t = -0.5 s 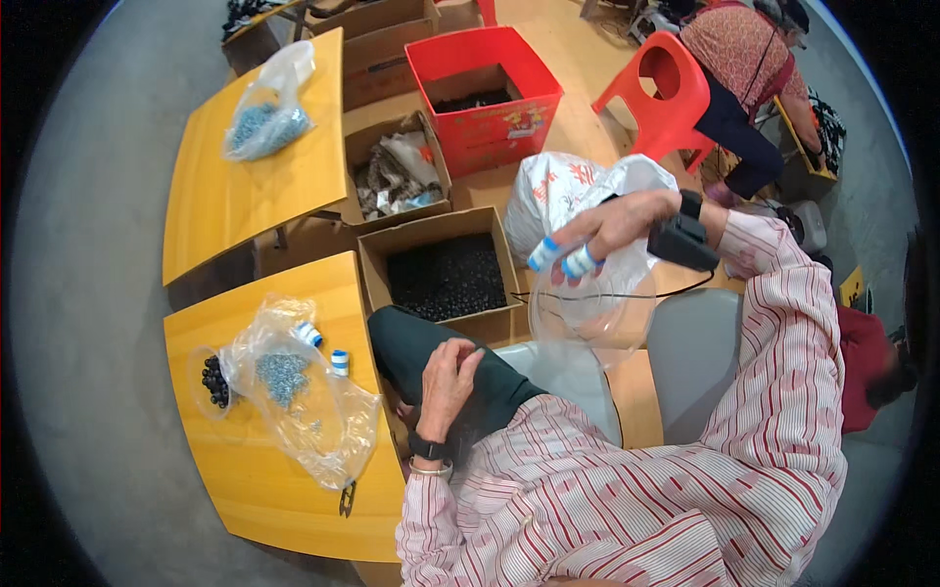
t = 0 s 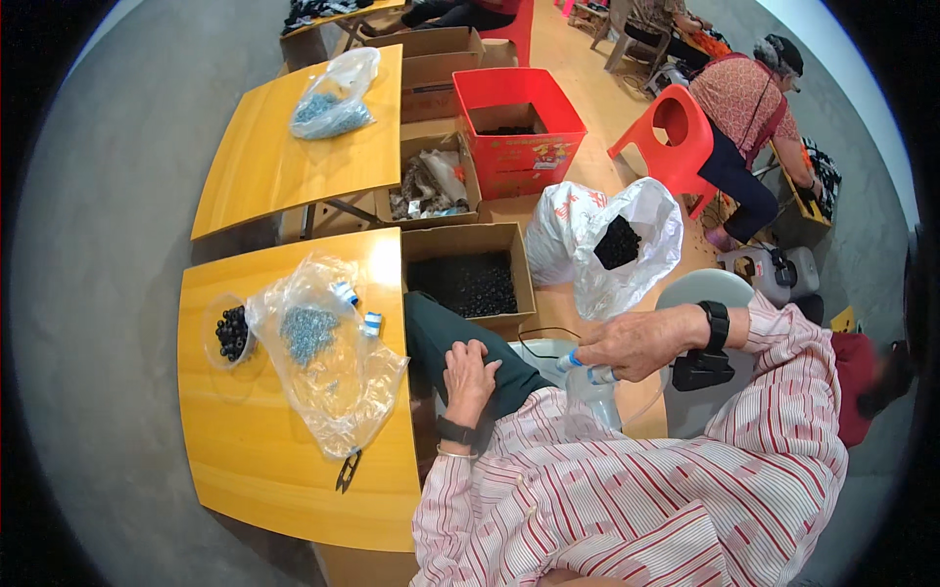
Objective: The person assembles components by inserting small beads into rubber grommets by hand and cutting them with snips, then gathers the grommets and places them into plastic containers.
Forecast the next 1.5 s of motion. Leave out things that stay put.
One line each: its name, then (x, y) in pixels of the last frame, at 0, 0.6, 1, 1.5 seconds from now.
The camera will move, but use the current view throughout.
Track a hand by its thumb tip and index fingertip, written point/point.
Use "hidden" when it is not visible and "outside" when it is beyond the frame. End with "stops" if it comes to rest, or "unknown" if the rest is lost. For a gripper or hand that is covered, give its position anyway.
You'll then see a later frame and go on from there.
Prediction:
empty clear plastic container: (614, 390) (596, 389) (627, 248) (666, 241)
left hand: (495, 364)/(481, 353) (496, 363)/(481, 353) (488, 353)/(476, 353) (527, 290)/(511, 275)
right hand: (613, 371)/(593, 360) (590, 368)/(573, 354) (647, 225)/(620, 207) (666, 212)/(652, 205)

